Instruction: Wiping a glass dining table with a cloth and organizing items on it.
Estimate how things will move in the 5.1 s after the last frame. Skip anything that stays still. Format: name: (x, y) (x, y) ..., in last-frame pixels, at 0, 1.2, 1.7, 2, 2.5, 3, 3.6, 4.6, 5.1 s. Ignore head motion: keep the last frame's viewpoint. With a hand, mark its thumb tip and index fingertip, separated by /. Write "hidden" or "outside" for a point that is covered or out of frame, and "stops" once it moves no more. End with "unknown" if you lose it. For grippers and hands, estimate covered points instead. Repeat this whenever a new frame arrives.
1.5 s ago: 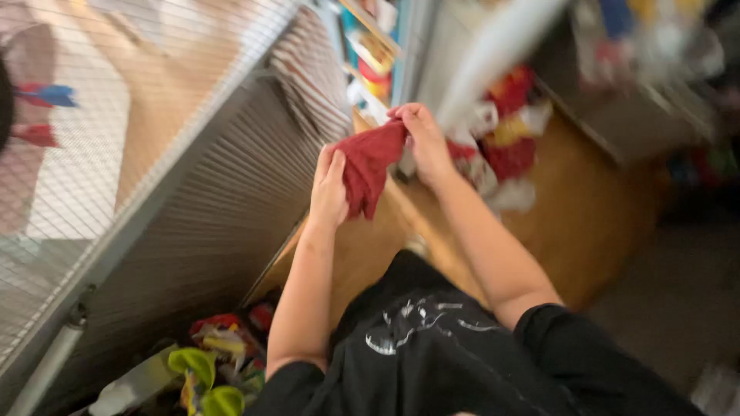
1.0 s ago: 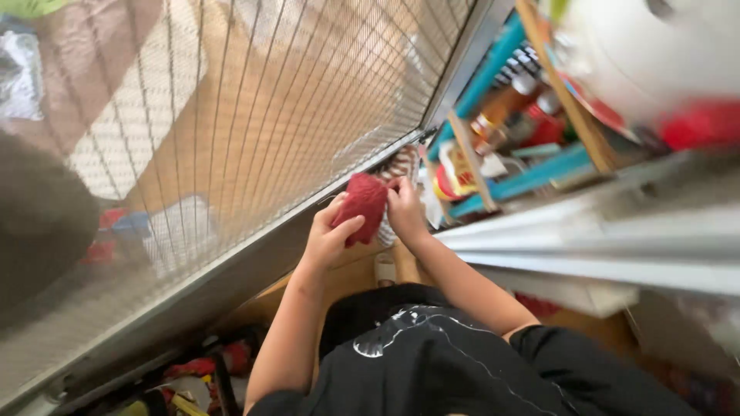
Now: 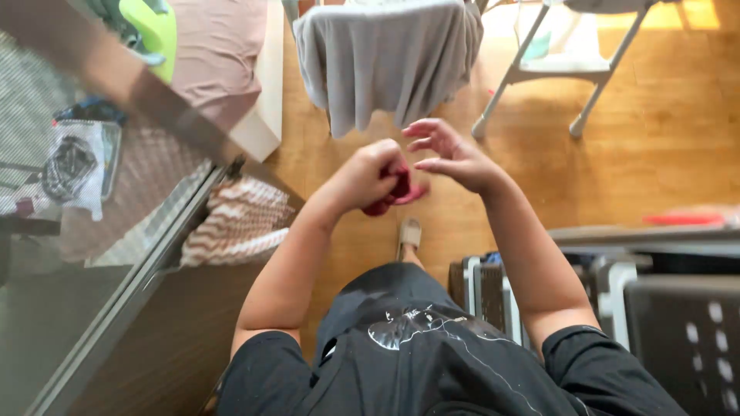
red cloth: (395, 188) outside outside outside outside outside outside outside outside
left hand: (393, 169)/(389, 162) outside outside outside outside outside outside outside outside
right hand: (422, 163)/(412, 130) outside outside outside outside outside outside outside outside

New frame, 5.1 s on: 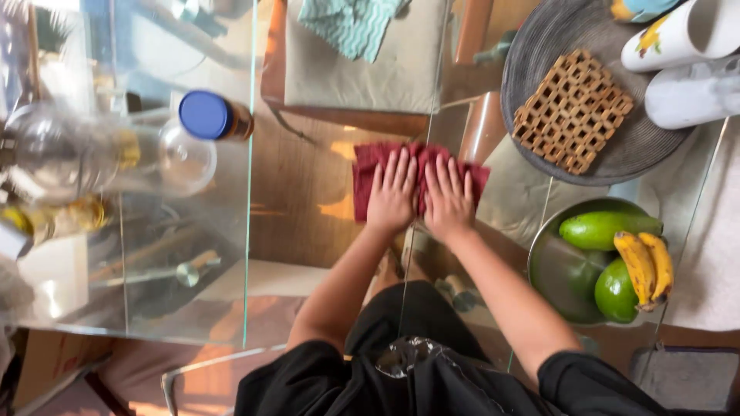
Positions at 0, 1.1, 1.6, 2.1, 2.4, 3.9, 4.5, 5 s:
red cloth: (420, 183) (396, 286) (391, 8) (379, 10) (355, 212) (296, 43) (280, 265) (376, 2)
left hand: (417, 190)/(412, 159) (393, 299)/(393, 271) (390, 17)/outside unknown
right hand: (428, 195)/(430, 164) (405, 299)/(402, 276) (402, 33)/outside (389, 22)/outside (372, 225)/(363, 201) (305, 43)/(298, 13) (295, 274)/(284, 251) (387, 5)/outside

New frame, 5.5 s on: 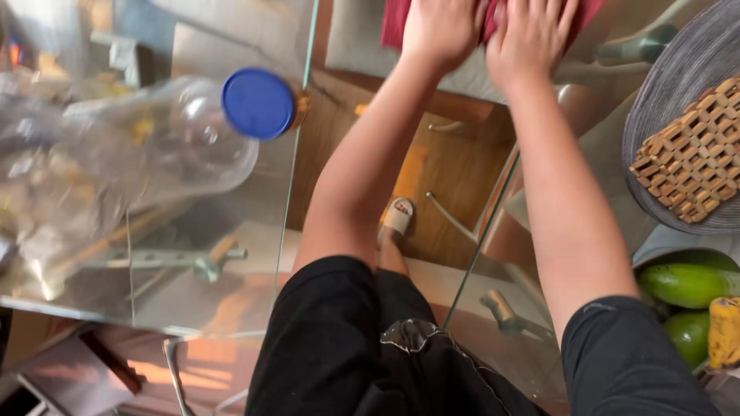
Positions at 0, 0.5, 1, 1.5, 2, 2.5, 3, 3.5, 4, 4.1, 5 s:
red cloth: (488, 17) (300, 303) (89, 293) outside (146, 290) outside outside (194, 287) outside outside (196, 311)
jar with yellow lid: hidden (34, 191) (34, 191) (34, 191) (34, 191) (34, 191) (60, 182) outside (20, 225) (12, 197) outside
left hand: (481, 11)/(471, 2) (302, 318)/(285, 290) (89, 297)/(54, 283) outside (148, 300)/(115, 274) outside outside (219, 303)/(198, 260) outside (2, 219)/outside (202, 305)/(204, 282)

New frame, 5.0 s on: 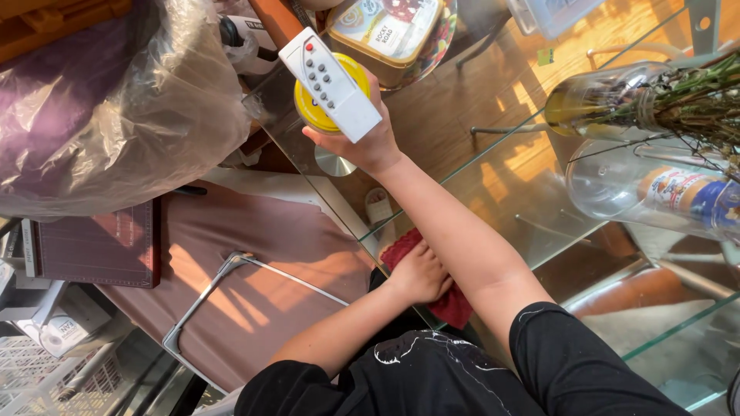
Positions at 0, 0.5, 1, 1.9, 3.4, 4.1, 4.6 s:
red cloth: (428, 277) (445, 179) (444, 201) (443, 239) (639, 376) (576, 377) (604, 278)
jar with yellow lid: (332, 95) (322, 122) (326, 114) stops
white remote control: (330, 86) (323, 123) (332, 125) stops
left hand: (454, 279)/(454, 258) (459, 191)/(460, 152) unknown
right hand: (307, 131)/(326, 78) (323, 160)/(358, 78) (546, 266)/(567, 246) (643, 384)/(641, 378) (608, 361)/(646, 356) (556, 387)/(567, 364) (573, 269)/(610, 259)

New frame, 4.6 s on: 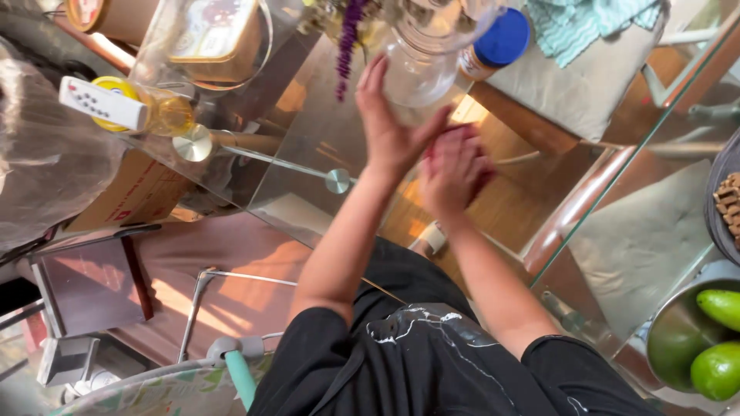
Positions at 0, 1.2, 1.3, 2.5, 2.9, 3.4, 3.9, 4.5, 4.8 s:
red cloth: (460, 159) (333, 116) (332, 151) (418, 82) (432, 88) (423, 80) (432, 99) (509, 27) (357, 78)
clear plastic pitcher: (430, 46) (214, 188) (216, 173) stops
glass vase of dried flowers: (353, 23) (353, 23) (353, 23) outside (272, 22) outside outside stops
jar with blue lid: (495, 43) (495, 43) (495, 43) (495, 43) (495, 43) (495, 43) (495, 43) (346, 37) (241, 74)
left hand: (443, 104)/(383, 58) (235, 201)/(132, 219) (246, 207)/(126, 235) (353, 5)/outside (300, 56)/(281, 49) outside/(149, 31) (403, 33)/(312, 26) (387, 33)/(304, 14) (267, 49)/(210, 76)
right hand: (432, 164)/(454, 139) (311, 138)/(311, 100) (321, 175)/(311, 143) (393, 93)/(410, 62) (390, 94)/(405, 64) (397, 93)/(411, 57) (405, 118)/(409, 83) (481, 25)/(513, 5) (332, 85)/(344, 50)

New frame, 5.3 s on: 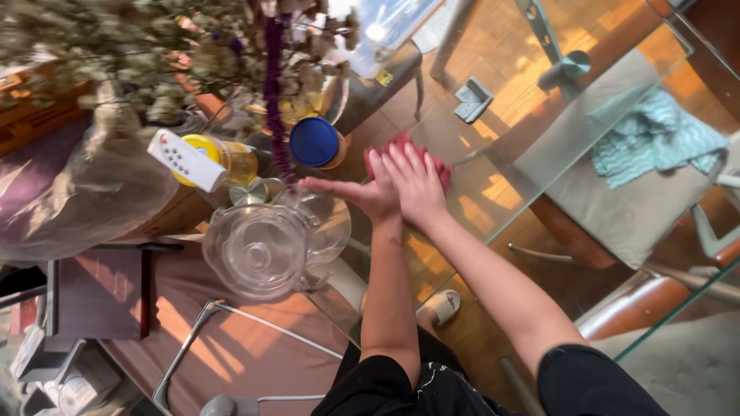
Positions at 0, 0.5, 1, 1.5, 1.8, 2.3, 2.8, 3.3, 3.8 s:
red cloth: (410, 168) (512, 181) (507, 167) (445, 146) (443, 146) (427, 109) (469, 94) (610, 87) (468, 43)
small gray phone stand: (472, 101) (459, 101) (293, 154) (293, 154) (293, 154) (293, 154) (293, 154) (293, 154) hidden
small yellow-green bread clip: (384, 77) (384, 77) (384, 77) (384, 77) (383, 87) (382, 104) hidden hidden hidden
clear plastic cutlery box: (387, 29) (387, 29) (387, 29) (387, 29) (387, 29) (424, 3) outside (457, 136) (458, 186)
left hand: (378, 151)/(308, 180) (459, 126)/(451, 117) (389, 133)/(377, 118) (390, 109)/(390, 104) (385, 113)/(386, 101) (356, 75)/(362, 79) (392, 69)/(391, 78) (398, 220)/(397, 211) (404, 265)/(402, 254)
right hand: (392, 187)/(391, 157) (485, 199)/(498, 167) (475, 165)/(498, 143) (417, 160)/(427, 128) (417, 163)/(424, 131) (402, 131)/(398, 99) (442, 101)/(455, 71) (580, 85)/(605, 64) outside

